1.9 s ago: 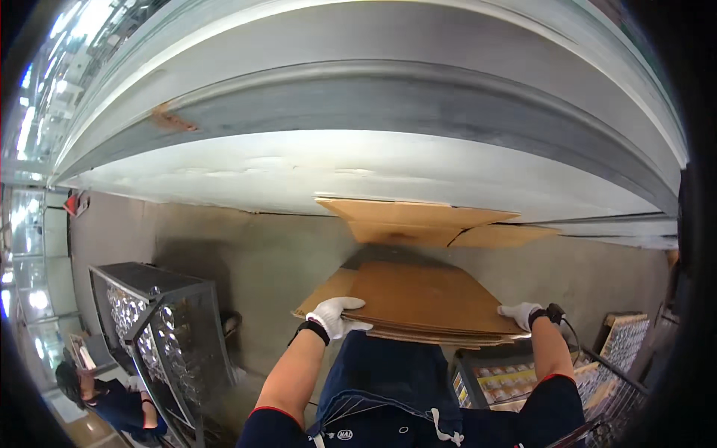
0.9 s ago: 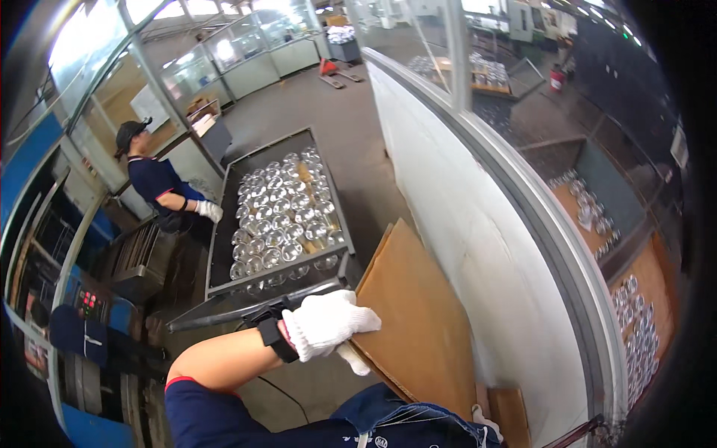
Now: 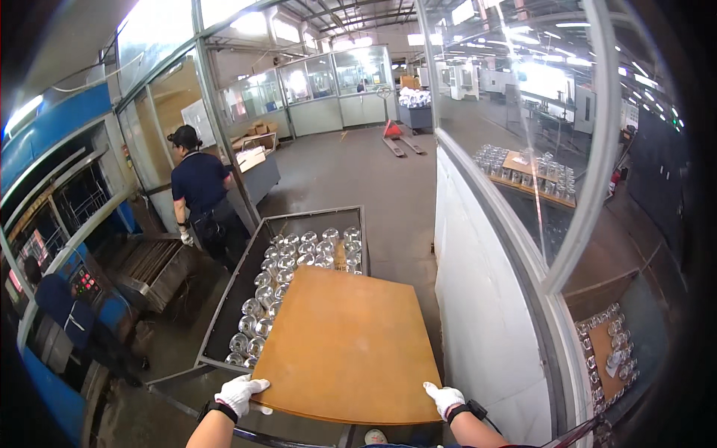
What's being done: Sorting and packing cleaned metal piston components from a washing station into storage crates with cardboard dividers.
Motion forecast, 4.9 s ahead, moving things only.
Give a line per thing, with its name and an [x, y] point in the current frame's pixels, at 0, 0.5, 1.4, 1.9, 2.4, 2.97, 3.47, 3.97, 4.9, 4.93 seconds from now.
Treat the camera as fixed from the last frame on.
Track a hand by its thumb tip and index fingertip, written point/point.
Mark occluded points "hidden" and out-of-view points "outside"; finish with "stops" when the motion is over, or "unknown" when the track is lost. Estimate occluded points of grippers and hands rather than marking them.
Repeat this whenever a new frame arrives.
brown divider board: [350, 342] [355, 320] [345, 326] [347, 323] [345, 323] [353, 308] [352, 308] [347, 305] [291, 308] [289, 310]
left hand: [265, 381]/[267, 381] [311, 361]/[307, 365] outside/[290, 372] outside/[278, 400] outside/[311, 406] [377, 322]/[357, 326] [314, 375]/[285, 380] [331, 376]/[319, 388] [313, 366]/[318, 377] [315, 368]/[320, 381]
right hand: [426, 385]/[438, 396] [420, 356]/[438, 359] [410, 364]/[414, 363] [410, 363]/[414, 362] [408, 362]/[414, 364] [410, 362]/[421, 362] [425, 333]/[431, 331] [436, 316]/[448, 319] [332, 263]/[344, 264] [328, 265]/[340, 266]

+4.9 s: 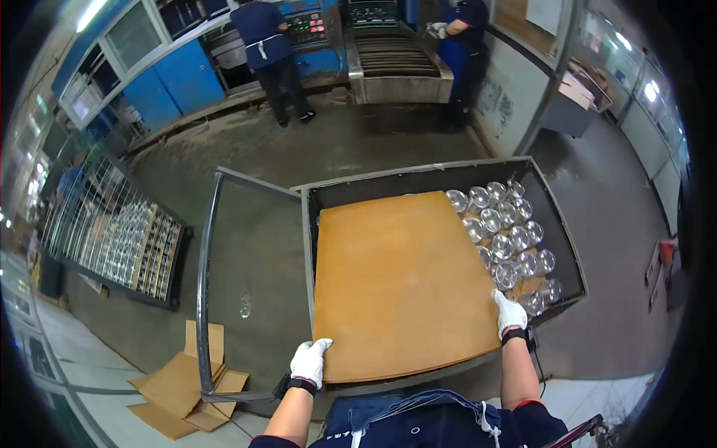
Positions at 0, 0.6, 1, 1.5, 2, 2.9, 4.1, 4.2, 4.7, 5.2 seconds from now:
brown divider board: [401, 286] [410, 261] [455, 254] [517, 241] [519, 239] [540, 237] stops
cardboard sheet with shoe print: [176, 384] [176, 384] [176, 384] [176, 384] [176, 384] [176, 384] [176, 384] [176, 384] [173, 392] [121, 367]
left hand: [330, 342]/[323, 344] [339, 345]/[324, 349] [380, 352]/[362, 356] [487, 323]/[449, 310] [505, 343]/[491, 337] [350, 400]/[349, 401] [192, 407]/[204, 417] [192, 408]/[203, 415] [191, 411]/[196, 414] [118, 373]/[116, 373]
right hand: [496, 296]/[502, 307] [470, 314]/[470, 308] [505, 289]/[511, 289] [571, 270]/[577, 268] [546, 292]/[552, 285] [467, 312]/[466, 298] [238, 313]/[237, 276] [237, 312]/[240, 275] [230, 322]/[212, 277] [258, 311]/[249, 275]

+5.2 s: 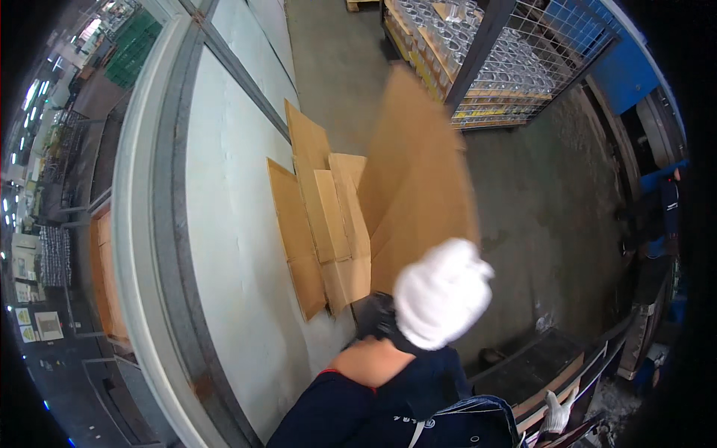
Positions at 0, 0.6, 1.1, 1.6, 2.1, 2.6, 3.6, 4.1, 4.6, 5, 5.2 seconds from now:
cardboard sheet with shoe print: [414, 185] [582, 357] outside hidden [544, 436] outside [533, 445] [538, 438] [538, 435] [543, 441] [550, 445]
left hand: [472, 273]/[469, 265] outside [522, 432]/[552, 408] [501, 420]/[546, 380] [455, 384]/[497, 365] [466, 409]/[510, 379] [463, 402]/[507, 373] [466, 409]/[508, 377] [455, 397]/[488, 373] [481, 431]/[527, 403] [502, 434]/[534, 407]
right hand: [552, 395]/[579, 382] [580, 423]/[584, 413] unknown

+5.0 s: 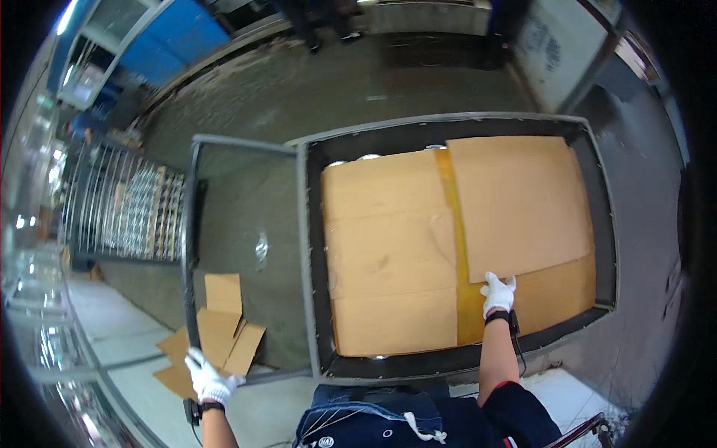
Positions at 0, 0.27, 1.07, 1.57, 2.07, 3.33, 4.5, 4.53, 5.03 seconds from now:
worn stained cardboard sheet: [217, 334] [217, 334] [217, 334] [217, 334] [217, 334] [159, 334] [250, 290] [253, 290] [344, 312]
left hand: [243, 381]/[189, 350] [239, 373]/[197, 345] [237, 379]/[246, 389] [230, 373]/[240, 384] [227, 342]/[231, 357] [183, 346]/[183, 346] [275, 369]/[273, 357] [276, 371]/[274, 360] [249, 362]/[252, 338]
right hand: [488, 275]/[510, 270] [459, 286]/[475, 267] [221, 291]/[231, 252] [245, 254]/[231, 208] [258, 234]/[262, 200] [265, 258]/[280, 229] [298, 336]/[310, 316] [301, 337]/[314, 316] [360, 359]/[381, 345]

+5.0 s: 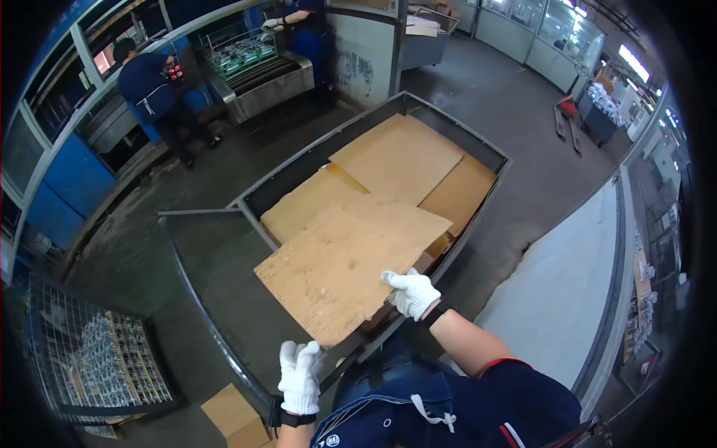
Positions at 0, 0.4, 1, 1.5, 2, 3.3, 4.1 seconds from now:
worn stained cardboard sheet: [347, 263] [377, 237] [438, 206] [438, 205] [440, 202] [451, 190] [451, 190]
left hand: [316, 349]/[300, 340] [384, 298]/[367, 288] [436, 256]/[424, 260] [440, 259]/[430, 260] [446, 258]/[436, 263] [521, 253]/[516, 239] [589, 179]/[583, 161]
right hand: [385, 274]/[389, 264] [419, 240]/[416, 230] [512, 279]/[510, 284] [512, 282]/[512, 285] [507, 286]/[506, 287] [463, 297]/[468, 297] [472, 283]/[472, 282]

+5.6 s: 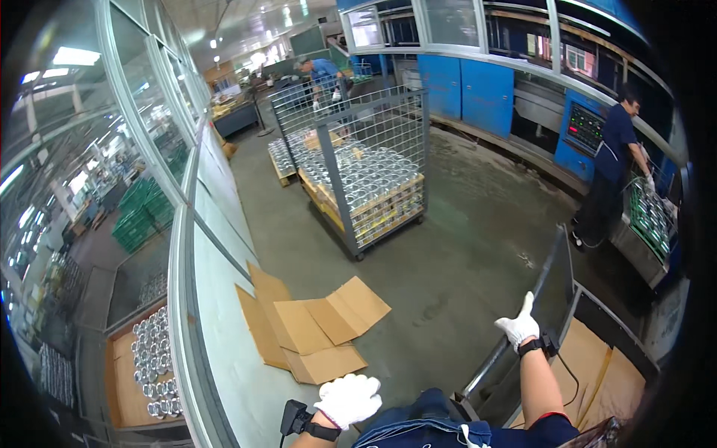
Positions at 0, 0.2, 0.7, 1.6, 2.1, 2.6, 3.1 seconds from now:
left hand: [377, 399]/[375, 391] [374, 383]/[370, 377] [435, 326]/[433, 322] [421, 268]/[417, 267] [437, 261]/[434, 262] [511, 238]/[512, 241] [517, 200]/[517, 205]
right hand: [509, 323]/[538, 292] [524, 306]/[543, 277] [527, 301]/[557, 281] [450, 393]/[495, 404] [458, 425]/[470, 428] [519, 331]/[528, 344] [535, 259]/[565, 261]

